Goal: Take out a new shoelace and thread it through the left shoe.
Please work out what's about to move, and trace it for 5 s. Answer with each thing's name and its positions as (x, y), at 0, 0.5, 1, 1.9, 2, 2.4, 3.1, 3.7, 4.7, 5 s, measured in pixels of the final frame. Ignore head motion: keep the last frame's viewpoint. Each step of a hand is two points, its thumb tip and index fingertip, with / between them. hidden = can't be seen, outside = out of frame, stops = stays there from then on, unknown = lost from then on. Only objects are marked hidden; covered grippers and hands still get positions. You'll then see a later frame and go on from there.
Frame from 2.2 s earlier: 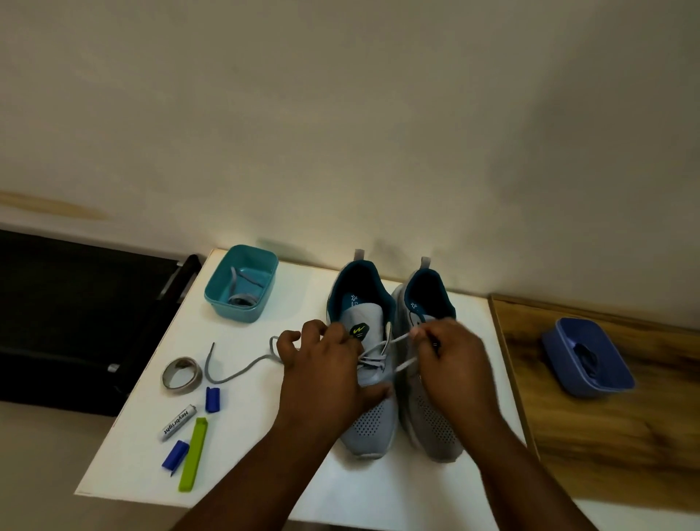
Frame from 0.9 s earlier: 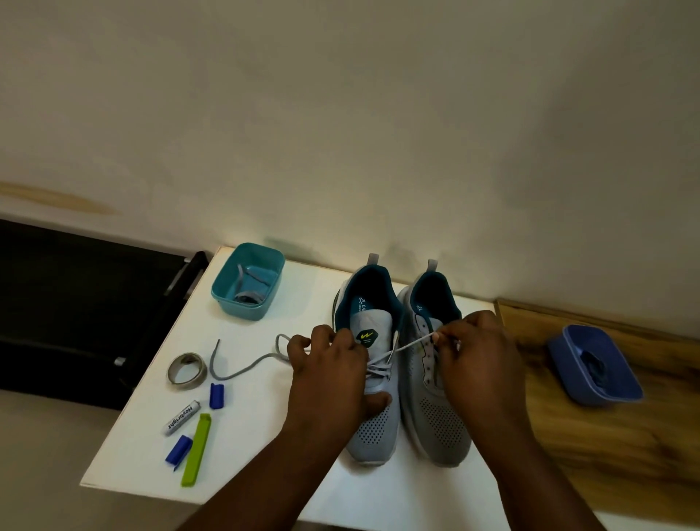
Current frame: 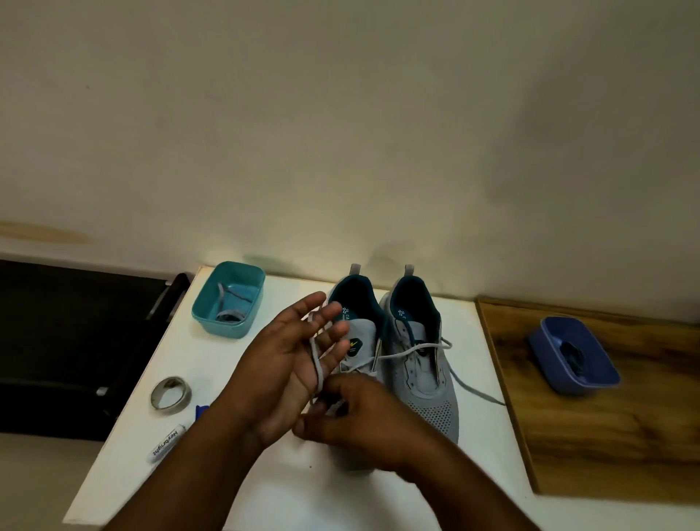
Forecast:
grey sneaker with teal lining: (358, 356) (358, 356) (358, 356) (353, 373) (354, 376) (353, 377) (360, 382) (362, 375) stops
grey shoelace: (366, 362) (355, 364) (349, 357) (366, 368) (368, 368) (369, 366) (370, 367) (372, 357) (371, 363) (370, 363)
left hand: (314, 320)/(327, 298) (269, 368)/(285, 347) (345, 332)/(370, 345) (358, 336)/(358, 333) (361, 342)/(363, 342) (360, 349)/(360, 347) (362, 347)/(365, 344) (376, 360)/(359, 345) (334, 338)/(322, 357) (329, 340)/(315, 358)
right hand: (292, 426)/(299, 417) (411, 343)/(411, 349) (347, 360)/(347, 364) (381, 347)/(373, 350) (380, 351)/(370, 348) (375, 354)/(367, 350) (384, 349)/(376, 356) (405, 339)/(406, 320) (423, 344)/(422, 330) (496, 322)/(505, 327)

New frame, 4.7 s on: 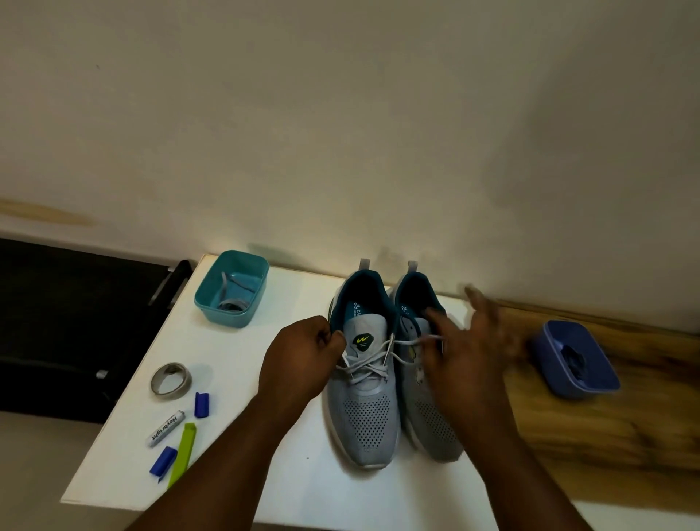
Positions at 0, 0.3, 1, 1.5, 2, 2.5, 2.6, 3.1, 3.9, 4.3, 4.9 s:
grey sneaker with teal lining: (364, 372) (364, 373) (367, 381) (371, 382) (363, 383) (362, 384) (362, 384) (355, 379) (355, 379) (357, 387) (345, 390)
grey shoelace: (372, 359) (371, 360) (377, 373) (376, 371) (371, 370) (375, 364) (377, 363) (365, 355) (391, 357) (360, 370) (347, 363)
left hand: (336, 333)/(324, 351) (331, 335)/(317, 352) (357, 348)/(335, 352) (365, 354)/(362, 348) (361, 361)/(350, 334) (361, 359)/(351, 322) (364, 359)/(349, 322) (360, 320)/(375, 316) (419, 457)/(399, 421) (347, 338)/(330, 347) (328, 345)/(338, 350)
right hand: (425, 343)/(425, 328) (500, 323)/(508, 329) (407, 347)/(404, 345) (405, 349)/(400, 347) (408, 345)/(405, 347) (410, 376)/(406, 374) (449, 339)/(445, 345) (365, 386)/(349, 381) (459, 314)/(443, 309) (372, 340)/(368, 329) (350, 353)/(350, 331)

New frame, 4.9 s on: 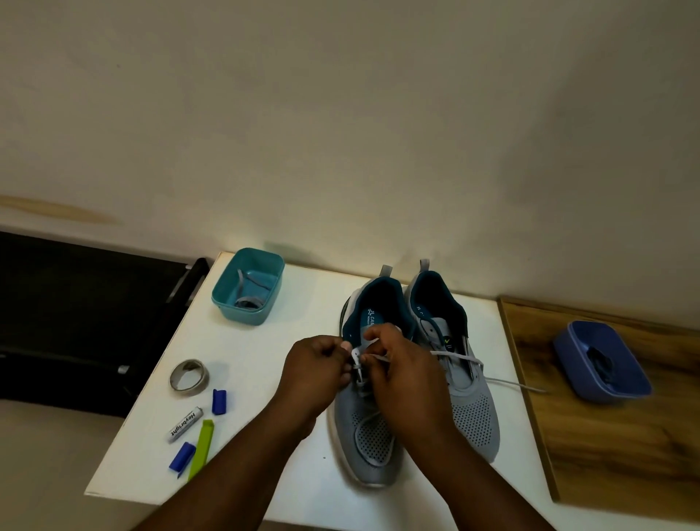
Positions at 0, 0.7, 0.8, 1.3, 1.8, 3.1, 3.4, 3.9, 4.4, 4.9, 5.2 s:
grey sneaker with teal lining: (364, 389) (364, 388) (365, 389) (379, 385) (370, 380) (358, 368) (366, 374) (364, 373) (374, 374) (377, 374) (372, 380)
grey shoelace: (364, 361) (362, 363) (364, 364) (372, 369) (363, 362) (359, 353) (368, 360) (368, 359) (377, 359) (388, 357) (387, 362)
left hand: (345, 342)/(355, 348) (349, 350)/(357, 344) (351, 353)/(355, 344) (347, 358)/(351, 346) (234, 348)/(236, 327) (257, 310)/(256, 308) (342, 329)/(344, 321) (318, 326)/(319, 334) (332, 337)/(329, 319) (369, 342)/(343, 334) (355, 346)/(339, 337)
right hand: (367, 351)/(366, 329) (367, 351)/(362, 314) (369, 359)/(364, 309) (383, 341)/(379, 324) (392, 353)/(382, 348) (399, 358)/(389, 349) (397, 361)/(389, 341) (403, 357)/(393, 350) (451, 343)/(454, 358) (461, 338)/(451, 338) (572, 307)/(561, 292)

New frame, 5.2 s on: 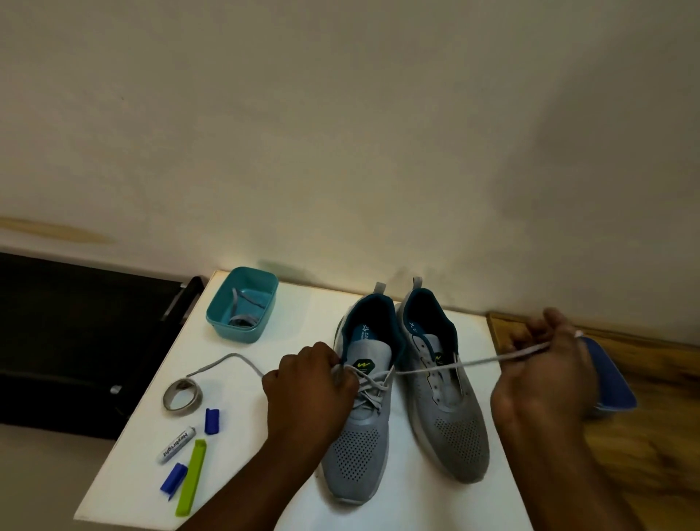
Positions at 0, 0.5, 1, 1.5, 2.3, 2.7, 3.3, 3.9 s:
grey sneaker with teal lining: (363, 396) (365, 392) (363, 398) (354, 403) (353, 406) (361, 406) (365, 406) (331, 392)
grey shoelace: (377, 379) (374, 378) (382, 378) (353, 383) (350, 383) (355, 380) (358, 383) (336, 377)
left hand: (347, 363)/(331, 354) (371, 364)/(382, 384) (370, 354)/(359, 361) (336, 365)/(349, 365) (346, 368)/(357, 360) (343, 362)/(361, 351) (345, 360)/(347, 365) (310, 338)/(309, 347)
right hand: (552, 323)/(541, 309) (379, 388)/(382, 412) (395, 345)/(385, 338) (371, 358)/(367, 356) (361, 357)/(361, 354) (360, 360)/(355, 356) (352, 356)/(353, 328) (380, 347)/(378, 344)

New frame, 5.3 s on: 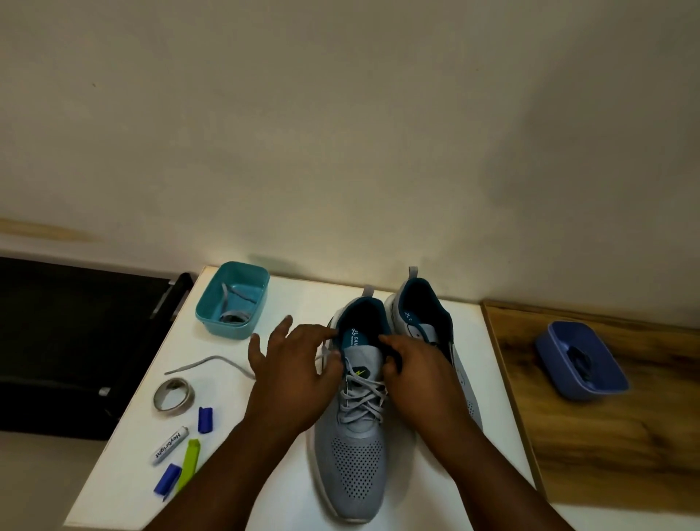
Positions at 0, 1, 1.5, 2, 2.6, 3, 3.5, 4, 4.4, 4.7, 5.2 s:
grey sneaker with teal lining: (358, 405) (363, 405) (372, 413) (372, 413) (372, 413) (372, 410) (372, 410) (372, 409) (375, 410) (375, 408) (380, 406)
grey shoelace: (360, 392) (362, 386) (328, 360) (352, 365) (377, 374) (378, 382) (383, 386) (383, 385) (385, 383) (385, 383) (393, 376)
left hand: (335, 346)/(331, 336) (339, 388)/(317, 410) (312, 332)/(317, 316) (356, 361)/(344, 349) (379, 363)/(374, 309) (374, 341)/(379, 339) (373, 353)/(373, 348) (372, 350)/(372, 347) (378, 351)/(375, 349) (371, 349)/(374, 348) (388, 351)/(371, 360)
right hand: (392, 349)/(382, 328) (394, 345)/(391, 329) (343, 400)/(329, 380) (365, 338)/(354, 349) (378, 337)/(360, 330) (396, 353)/(399, 357) (398, 364)/(393, 353) (397, 361)/(392, 353) (395, 359)/(390, 357) (402, 354)/(390, 359) (431, 353)/(422, 358)

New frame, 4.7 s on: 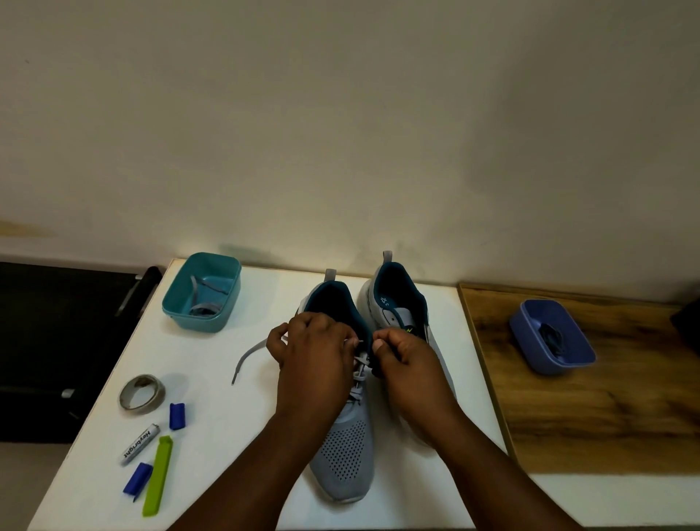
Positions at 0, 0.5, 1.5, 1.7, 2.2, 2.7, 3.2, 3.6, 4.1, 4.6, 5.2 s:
grey sneaker with teal lining: (348, 394) (353, 391) (352, 398) (360, 386) (350, 395) (334, 408) (343, 415) (354, 403) (348, 397) (353, 395) (340, 398)
grey shoelace: (360, 369) (367, 361) (350, 378) (360, 363) (350, 372) (344, 389) (349, 395) (356, 378) (354, 373) (359, 377) (343, 377)
left hand: (345, 336)/(349, 335) (361, 336)/(346, 346) (313, 350)/(335, 354) (315, 350)/(328, 352) (336, 360)/(320, 365) (332, 351)/(334, 331) (370, 341)/(363, 342) (365, 330)/(363, 341) (356, 332)/(370, 330) (324, 353)/(309, 343) (295, 353)/(298, 358)
right hand: (376, 338)/(364, 344) (405, 337)/(396, 342) (388, 336)/(377, 319) (452, 315)/(446, 311) (393, 335)/(384, 335) (368, 336)/(378, 329) (373, 358)/(394, 386) (380, 339)/(373, 368) (389, 333)/(374, 340) (371, 328)/(372, 349) (387, 332)/(380, 353)

